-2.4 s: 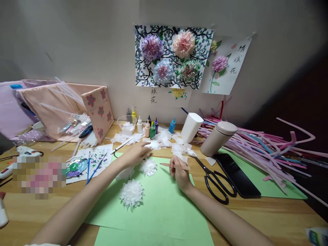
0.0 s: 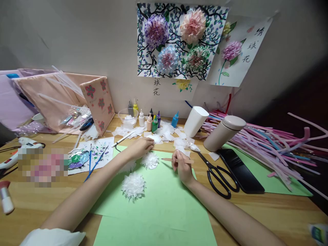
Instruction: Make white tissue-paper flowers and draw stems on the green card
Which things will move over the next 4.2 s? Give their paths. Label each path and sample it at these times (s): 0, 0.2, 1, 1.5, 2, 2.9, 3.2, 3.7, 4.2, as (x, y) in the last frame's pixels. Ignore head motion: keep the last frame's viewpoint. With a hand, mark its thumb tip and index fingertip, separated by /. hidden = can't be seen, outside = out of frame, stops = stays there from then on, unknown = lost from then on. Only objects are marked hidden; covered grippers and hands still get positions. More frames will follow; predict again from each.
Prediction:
wooden craft stick: (178, 161) (178, 160) (181, 170) (172, 167) (172, 165) (176, 166) (176, 165) (175, 166) (175, 158)
small white tissue-paper piece: hidden (152, 140) (158, 163) (156, 163) hidden hidden hidden hidden hidden
right hand: (177, 151)/(174, 163) (178, 151)/(174, 162) (181, 160)/(179, 173) (171, 159)/(170, 170) (168, 158)/(169, 169) (174, 156)/(172, 169) (175, 157)/(172, 169) (174, 157)/(172, 170) (173, 154)/(169, 157)

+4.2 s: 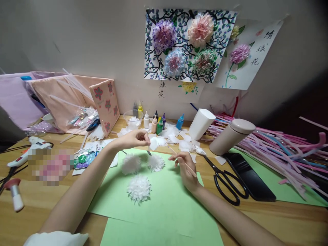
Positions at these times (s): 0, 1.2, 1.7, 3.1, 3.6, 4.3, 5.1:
wooden craft stick: (182, 161) (186, 157) (180, 161) (186, 160) (182, 170) (187, 175) (180, 168)
small white tissue-paper piece: (153, 144) (164, 154) (167, 165) (167, 172) (165, 166) (167, 172) (164, 164)
left hand: (151, 144)/(147, 145) (164, 155)/(163, 152) (165, 165)/(166, 158) (164, 166)/(164, 168) (162, 163)/(161, 164) (163, 165)/(163, 167) (161, 160)/(160, 161)
right hand: (180, 157)/(175, 159) (180, 150)/(186, 151) (169, 164)/(177, 164) (190, 156)/(178, 161) (183, 161)/(176, 175) (190, 167)/(182, 181) (178, 160)/(174, 173)

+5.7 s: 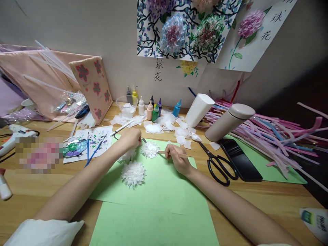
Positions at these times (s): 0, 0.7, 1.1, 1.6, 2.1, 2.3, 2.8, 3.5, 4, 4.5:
wooden craft stick: (172, 154) (174, 154) (176, 154) (172, 152) (177, 143) (177, 144) (174, 153) (171, 155) (180, 159) (170, 164)
left hand: (139, 144)/(140, 144) (139, 144)/(139, 145) (138, 143)/(139, 144) (138, 144)/(139, 144) (136, 143)/(138, 145) (137, 143)/(138, 145) (156, 149)/(152, 148) (158, 158)/(155, 155) (153, 156)/(152, 156) (149, 153)/(149, 153)
right hand: (171, 146)/(168, 159) (172, 145)/(168, 158) (175, 144)/(170, 158) (170, 144)/(168, 158) (170, 145)/(173, 140) (171, 144)/(174, 142) (164, 153)/(170, 151) (162, 155)/(168, 155) (176, 152)/(173, 161) (166, 158)/(166, 167)

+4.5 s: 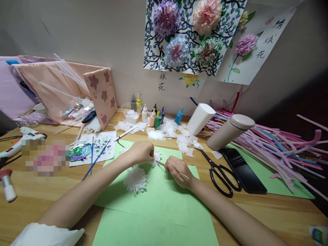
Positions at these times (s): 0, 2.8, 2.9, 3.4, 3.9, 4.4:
wooden craft stick: (173, 171) (171, 145) (166, 146) (162, 140) (171, 148) (169, 163)
small white tissue-paper piece: hidden hidden hidden hidden (160, 139) (157, 156)
right hand: (169, 165)/(169, 174) (166, 144)/(166, 145) (161, 144)/(162, 142) (161, 138)/(159, 141) (166, 146)/(165, 145) (163, 159)/(161, 158)

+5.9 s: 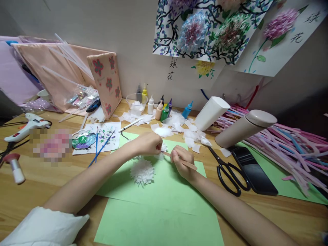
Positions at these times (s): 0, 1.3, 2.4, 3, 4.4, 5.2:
wooden craft stick: (180, 161) (176, 154) (185, 156) (187, 146) (175, 162) (178, 163)
small white tissue-paper piece: hidden hidden hidden (166, 121) (148, 157) (155, 156)
left hand: (158, 151)/(158, 152) (147, 142)/(146, 141) unknown
right hand: (173, 152)/(175, 164) (170, 146)/(171, 159) (181, 145)/(178, 158) (181, 139)/(179, 140) (172, 156)/(165, 166) (176, 156)/(167, 165)

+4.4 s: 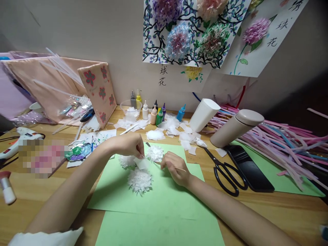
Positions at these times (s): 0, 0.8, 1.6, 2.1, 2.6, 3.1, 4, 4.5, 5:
wooden craft stick: (171, 167) (174, 168) (168, 165) (170, 171) (164, 176) (166, 174) (164, 166) (175, 165) (176, 163)
small white tissue-paper piece: (145, 163) (151, 161) hidden hidden hidden hidden hidden hidden hidden
left hand: (142, 159)/(144, 159) (147, 155)/(149, 156) (142, 153)/(144, 153) (142, 152)/(145, 151) (143, 153)/(145, 150) (144, 153)/(145, 150) (143, 152)/(145, 151) (146, 138)/(145, 138) (150, 137)/(149, 137)
right hand: (167, 161)/(162, 171) (171, 160)/(163, 170) (163, 159)/(161, 168) (167, 165)/(164, 173) (158, 174)/(158, 178) (158, 166)/(157, 173) (162, 158)/(159, 169) (175, 157)/(169, 169) (175, 155)/(169, 167)

